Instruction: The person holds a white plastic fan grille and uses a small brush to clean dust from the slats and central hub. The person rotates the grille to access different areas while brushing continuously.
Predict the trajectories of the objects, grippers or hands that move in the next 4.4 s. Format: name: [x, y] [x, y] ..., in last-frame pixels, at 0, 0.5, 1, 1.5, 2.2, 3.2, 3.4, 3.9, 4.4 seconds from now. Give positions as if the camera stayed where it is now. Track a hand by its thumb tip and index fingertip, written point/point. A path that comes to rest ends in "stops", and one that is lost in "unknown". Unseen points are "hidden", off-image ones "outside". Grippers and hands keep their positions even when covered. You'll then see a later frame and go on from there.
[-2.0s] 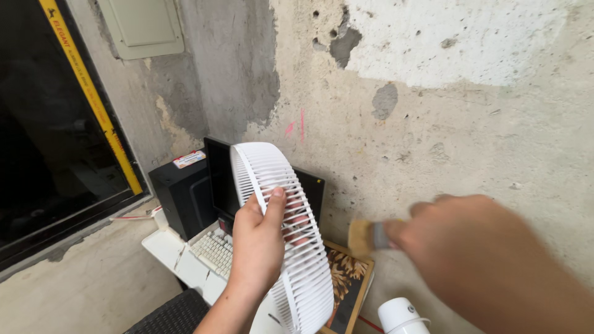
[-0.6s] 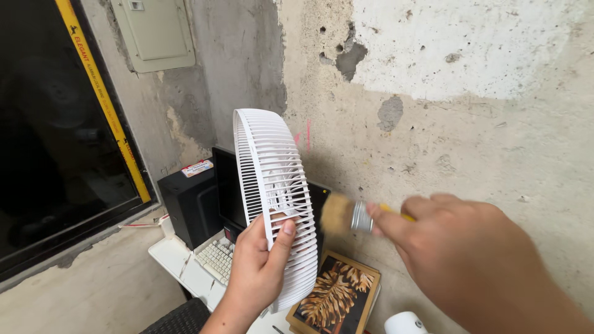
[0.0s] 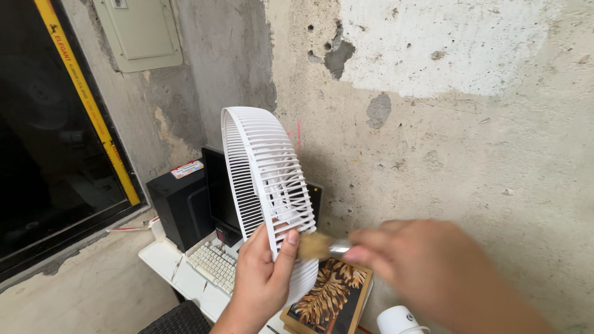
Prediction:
white plastic fan grille: [269, 202] [263, 207] [257, 202] [251, 196] [282, 202] [264, 214] [260, 207] [260, 196] [265, 192]
yellow-handled paintbrush: [340, 249] [327, 230] [346, 203] [326, 213] [319, 225] [326, 250] [331, 220] [349, 232] [331, 211]
left hand: [292, 233]/[298, 225] [288, 232]/[292, 223] [280, 240]/[285, 231] [289, 258]/[288, 238] [318, 288]/[313, 259] [275, 208]/[273, 193] [281, 209]/[277, 190] [296, 211]/[283, 179] [296, 212]/[292, 192]
right hand: [359, 256]/[362, 243] [339, 247]/[355, 237] [342, 223]/[356, 211] [334, 208]/[339, 200] [306, 235]/[338, 220] [335, 264]/[339, 245] [335, 233]/[344, 220] [335, 232]/[345, 222] [336, 225]/[347, 212]

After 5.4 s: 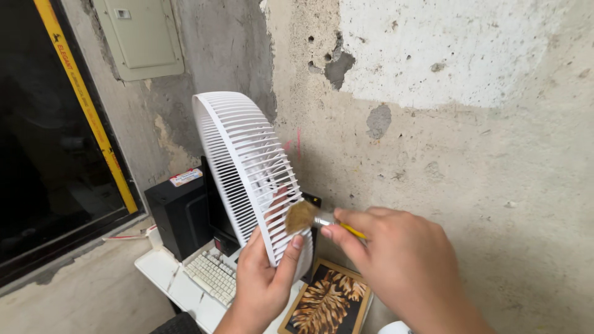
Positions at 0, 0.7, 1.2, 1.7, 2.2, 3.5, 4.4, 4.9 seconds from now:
white plastic fan grille: [253, 186] [237, 186] [243, 181] [250, 178] [243, 187] [206, 206] [202, 186] [196, 186]
yellow-handled paintbrush: [325, 220] [326, 193] [314, 189] [321, 186] [288, 190] [275, 237] [284, 203] [271, 209]
left hand: [298, 239]/[296, 218] [283, 246]/[281, 223] [291, 251]/[289, 230] [304, 263]/[303, 235] [305, 268]/[301, 240] [223, 218]/[229, 204] [240, 225]/[243, 204] [237, 229]/[239, 205]
right hand: [333, 231]/[342, 216] [324, 209]/[334, 191] [319, 198]/[331, 188] [324, 196]/[328, 185] [263, 218]/[304, 184] [282, 244]/[300, 233] [279, 206]/[303, 206] [282, 214]/[307, 215]

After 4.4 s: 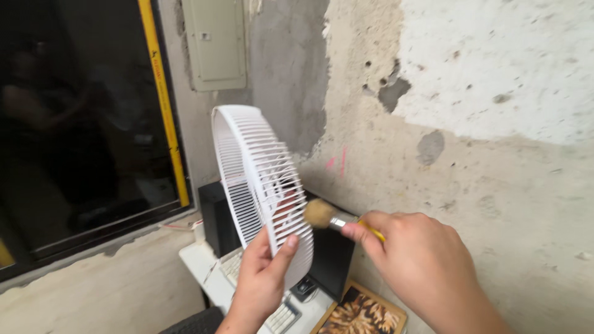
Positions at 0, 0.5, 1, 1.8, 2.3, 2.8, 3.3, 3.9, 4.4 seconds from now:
white plastic fan grille: [263, 195] [258, 195] [257, 196] [267, 182] [275, 174] [283, 178] [267, 195] [280, 190] [287, 190]
yellow-handled paintbrush: [340, 222] [325, 226] [332, 208] [338, 195] [342, 181] [351, 180] [363, 206] [329, 198] [334, 259]
left hand: [292, 237]/[296, 217] [289, 240]/[292, 218] [285, 243]/[287, 220] [302, 248]/[305, 226] [307, 256]/[309, 227] [308, 264]/[312, 239] [285, 240]/[285, 213] [310, 268]/[315, 248] [240, 187]/[264, 163]
right hand: [336, 224]/[357, 227] [336, 233]/[359, 237] [329, 214]/[351, 216] [348, 201]/[369, 208] [355, 191]/[373, 196] [358, 188]/[375, 195] [359, 221]/[373, 230] [299, 241]/[346, 200] [296, 273]/[343, 235]

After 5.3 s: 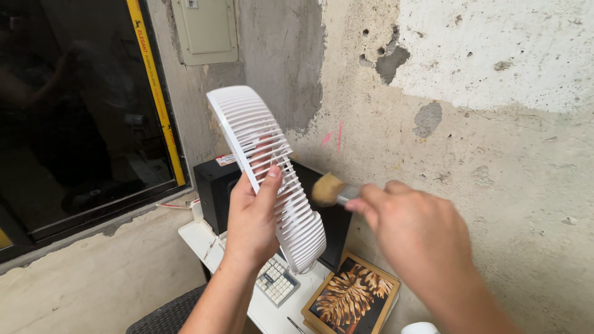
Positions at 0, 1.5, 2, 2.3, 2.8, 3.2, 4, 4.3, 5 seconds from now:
white plastic fan grille: [267, 180] [283, 154] [289, 162] [292, 170] [279, 162] [270, 164] [310, 160] [303, 149] [280, 178]
yellow-handled paintbrush: [349, 195] [341, 190] [324, 205] [354, 176] [358, 199] [357, 158] [331, 189] [315, 223] [367, 214]
left hand: [271, 170]/[275, 148] [295, 197]/[299, 164] [263, 202]/[272, 160] [274, 213]/[283, 173] [285, 219]/[290, 186] [276, 228]/[280, 197] [319, 258]/[326, 232] [268, 156]/[292, 133] [292, 174]/[293, 145]
right hand: [347, 214]/[361, 204] [358, 190]/[358, 188] [344, 222]/[328, 216] [366, 185]/[363, 190] [369, 188]/[360, 196] [376, 164]/[374, 175] [295, 213]/[342, 184] [287, 239]/[330, 211] [364, 230]/[362, 198]

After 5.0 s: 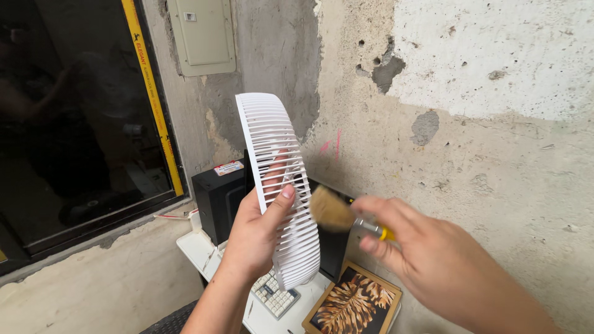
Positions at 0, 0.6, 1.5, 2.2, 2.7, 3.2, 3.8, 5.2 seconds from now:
white plastic fan grille: [280, 190] [282, 206] [278, 216] [275, 209] [273, 206] [280, 203] [278, 189] [287, 169]
yellow-handled paintbrush: [367, 225] [343, 229] [325, 217] [333, 204] [334, 185] [324, 199] [330, 191] [347, 179]
left hand: [292, 187]/[292, 157] [281, 185]/[284, 161] [268, 182]/[274, 171] [278, 192]/[282, 172] [281, 194]/[284, 182] [286, 200]/[293, 179] [302, 203]/[306, 183] [310, 230]/[316, 199]
right hand: [365, 242]/[362, 210] [348, 231]/[361, 228] [352, 220]/[359, 226] [335, 206]/[349, 206] [333, 194]/[347, 190] [342, 212]/[331, 189] [353, 213]/[324, 187] [374, 210]/[349, 180]

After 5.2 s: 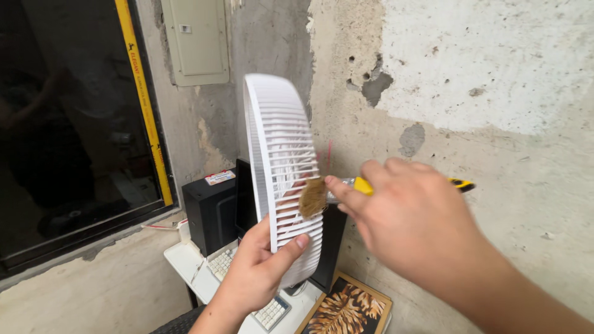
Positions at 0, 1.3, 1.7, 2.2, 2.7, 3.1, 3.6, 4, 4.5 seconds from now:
white plastic fan grille: [283, 180] [263, 184] [262, 195] [265, 195] [284, 190] [306, 210] [317, 216] [280, 216] [291, 228]
yellow-handled paintbrush: [341, 190] [346, 212] [330, 210] [335, 209] [379, 186] [344, 259] [335, 324] [360, 259] [347, 241]
left hand: [304, 239]/[310, 209] [314, 248]/[314, 213] [315, 250]/[314, 214] [320, 253]/[320, 218] [314, 254]/[313, 226] [299, 241]/[308, 199] [263, 174]/[301, 179] [275, 198]/[290, 194] [307, 221]/[317, 219]
right hand: [367, 220]/[342, 192] [349, 202]/[368, 217] [338, 211]/[352, 224] [345, 214]/[361, 226] [351, 218]/[376, 194] [315, 298]/[356, 244] [320, 304]/[332, 272] [362, 277]/[358, 248] [357, 263]/[340, 231]

